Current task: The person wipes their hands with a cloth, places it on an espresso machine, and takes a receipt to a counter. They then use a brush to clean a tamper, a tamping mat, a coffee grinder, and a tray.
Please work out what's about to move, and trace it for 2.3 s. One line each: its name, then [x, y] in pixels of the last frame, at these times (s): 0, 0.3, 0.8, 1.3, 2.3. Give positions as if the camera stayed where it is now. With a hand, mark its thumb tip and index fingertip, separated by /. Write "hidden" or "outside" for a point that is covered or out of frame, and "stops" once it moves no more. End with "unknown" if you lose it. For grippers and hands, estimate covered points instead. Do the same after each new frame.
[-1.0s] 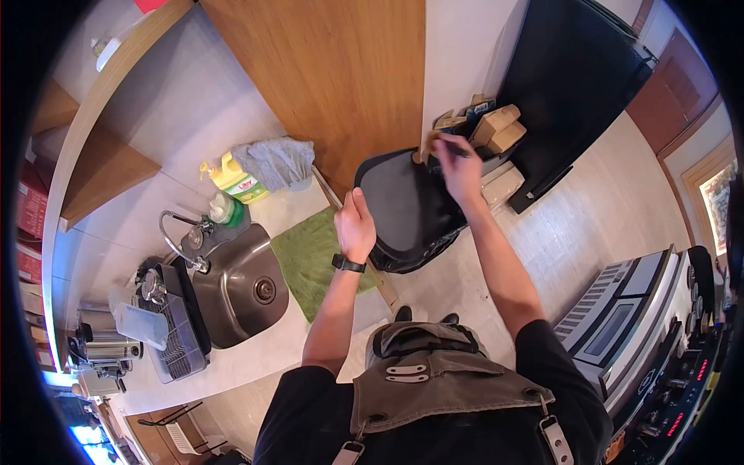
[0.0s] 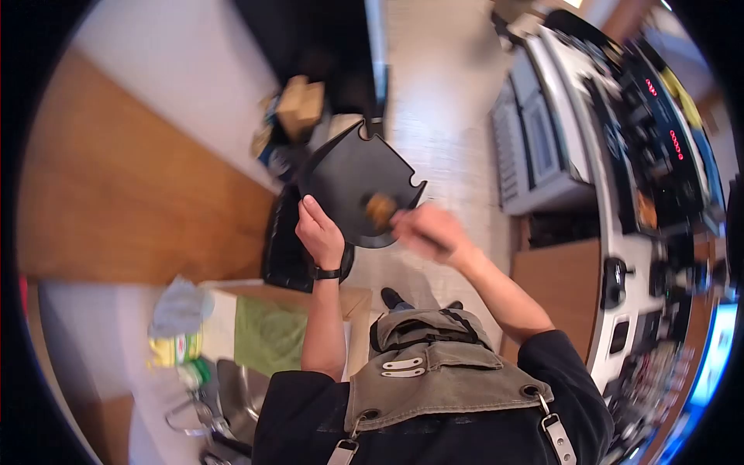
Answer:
black plastic grinder tray: [358, 188] [517, 222] [626, 322] [646, 332] [651, 283]
black-handled cleaning brush: [406, 224] [614, 257] [619, 380] [640, 384] [614, 377]
left hand: [309, 196]/[317, 205] [484, 196]/[477, 208] [629, 298]/[626, 296] [656, 308]/[653, 302] [651, 270]/[648, 271]
right hand: [405, 232]/[403, 230] [616, 251]/[611, 248] [622, 373]/[619, 371] [641, 378]/[643, 378] [613, 377]/[613, 380]

